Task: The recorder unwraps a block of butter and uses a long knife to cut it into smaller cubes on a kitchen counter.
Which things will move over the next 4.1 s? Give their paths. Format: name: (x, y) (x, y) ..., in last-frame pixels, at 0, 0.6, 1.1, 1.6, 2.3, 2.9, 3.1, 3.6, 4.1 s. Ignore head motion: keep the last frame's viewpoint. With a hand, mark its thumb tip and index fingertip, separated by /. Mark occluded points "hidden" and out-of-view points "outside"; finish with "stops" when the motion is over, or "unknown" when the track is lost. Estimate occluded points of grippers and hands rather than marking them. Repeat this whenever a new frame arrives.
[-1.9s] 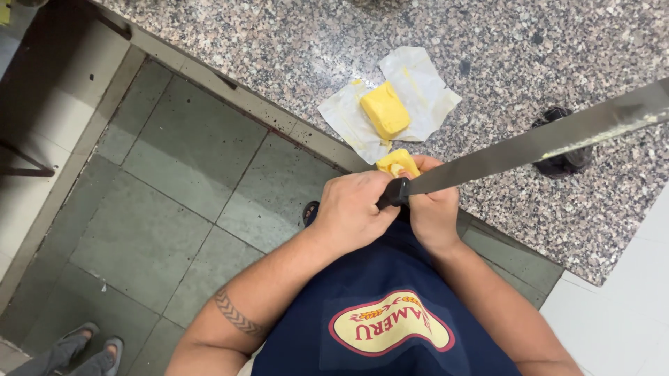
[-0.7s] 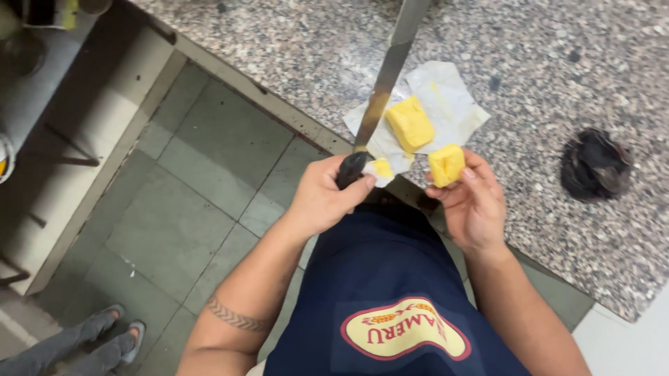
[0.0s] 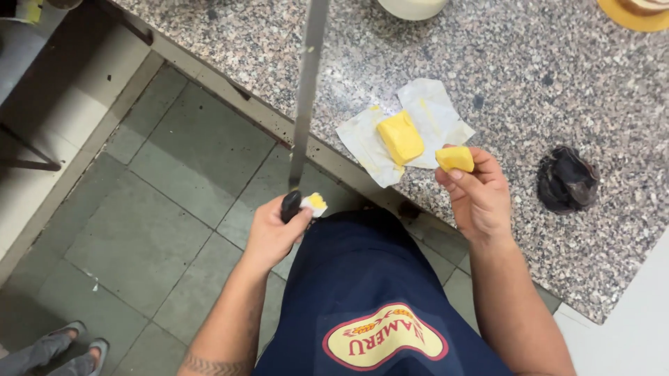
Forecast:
long knife with black handle: (306, 99) (248, 126) (362, 108) (369, 63) outside outside outside (468, 32) (462, 18)
dented butter chunk: (455, 159) (426, 114) (469, 81) (475, 53) outside outside stops
small butter bit: (317, 201) (273, 219) (325, 197) (332, 167) (221, 86) (303, 72) (349, 102) (375, 132) (378, 118)
small white wrapper scrap: (313, 207) (258, 220) (329, 183) (336, 140) (170, 34) (258, 6) (326, 36) (376, 72) (377, 67)
left hand: (313, 211)/(312, 212) (257, 225)/(256, 229) (324, 190)/(325, 191) (332, 150)/(330, 153) (172, 44)/(174, 46) (254, 17)/(256, 23) (317, 48)/(319, 51) (366, 72)/(362, 76) (372, 65)/(368, 69)
right hand: (457, 170)/(463, 150) (441, 123)/(428, 103) (495, 93)/(478, 62) (491, 48)/(490, 24) outside (302, 8)/outside (340, 71)/(345, 48) (378, 96)/(386, 79) (392, 88)/(396, 74)

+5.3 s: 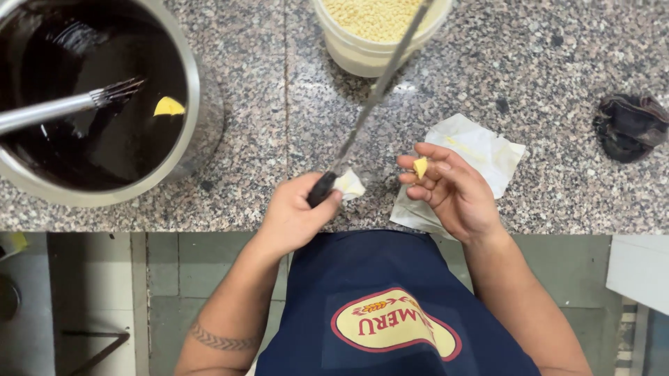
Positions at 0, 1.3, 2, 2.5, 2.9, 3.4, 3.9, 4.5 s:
long knife with black handle: (373, 99) (337, 111) (594, 138) (411, 143) (406, 177) (390, 175) (407, 178) (436, 196)
small butter bit: (420, 166) (175, 135) stops
small white wrapper scrap: (349, 185) (302, 227) (529, 193) (589, 106) stops
left hand: (340, 197)/(334, 200) (292, 239)/(293, 236) (510, 233)/(512, 211) (401, 246)/(397, 226) (382, 257)/(378, 245) (362, 267)/(355, 252) (376, 265)/(369, 250) (392, 270)/(379, 254)
right hand: (439, 162)/(418, 148) (447, 168)/(436, 140) (546, 208)/(539, 189) (616, 180)/(644, 152) (524, 198)/(537, 172) (553, 200)/(567, 179) (517, 214)/(515, 192) (554, 149)/(554, 135)

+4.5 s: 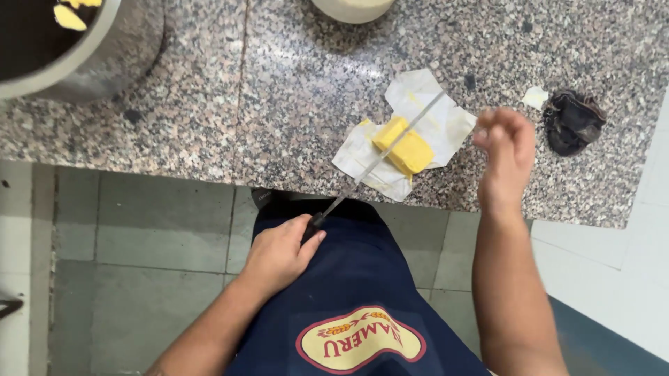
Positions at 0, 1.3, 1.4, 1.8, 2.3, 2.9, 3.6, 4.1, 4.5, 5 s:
long knife with black handle: (376, 162) (372, 159) (371, 159) (370, 159) (369, 157) (364, 158) (365, 159) (364, 156) (368, 156) (358, 166)
left hand: (320, 235)/(309, 218) (322, 234)/(305, 223) (323, 234)/(306, 226) (323, 231)/(306, 231) (321, 227)/(305, 231) (321, 224)/(305, 229) (320, 224)/(303, 229) (322, 225)/(303, 229) (318, 223)/(302, 225) (324, 230)/(312, 231)
right hand: (495, 126)/(497, 113) (401, 44)/(404, 33) (400, 44)/(403, 32) (395, 47)/(400, 29) (392, 51)/(399, 26) (385, 54)/(398, 21) (444, 110)/(446, 84) (406, 182)/(408, 150) stops

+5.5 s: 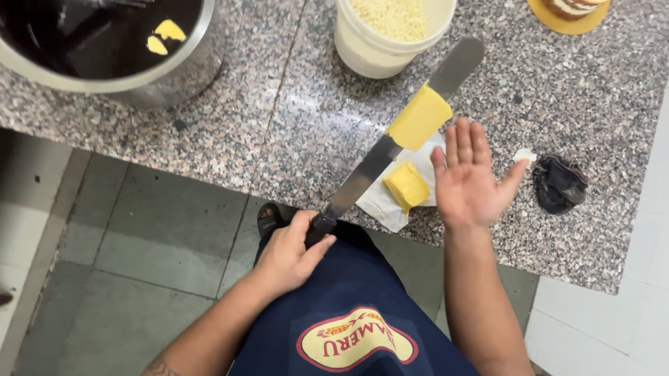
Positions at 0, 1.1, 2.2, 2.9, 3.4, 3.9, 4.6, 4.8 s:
long knife with black handle: (392, 144) (391, 157) (108, 138) (291, 179) (364, 187) (356, 188) stops
flat butter slice: (419, 118) (436, 133) outside (135, 10) stops
left hand: (329, 240)/(319, 221) (309, 224)/(319, 189) (134, 240)/(120, 218) (239, 243)/(244, 207) (290, 251)/(299, 218) (292, 247)/(299, 214) (291, 245)/(286, 226) (293, 244)/(285, 228)
right hand: (522, 157)/(469, 127) (434, 138)/(438, 103) outside (446, 116)/(443, 97) (434, 116)/(431, 105) (404, 108)/(402, 103) (397, 113)/(400, 105) (396, 113)/(401, 103)

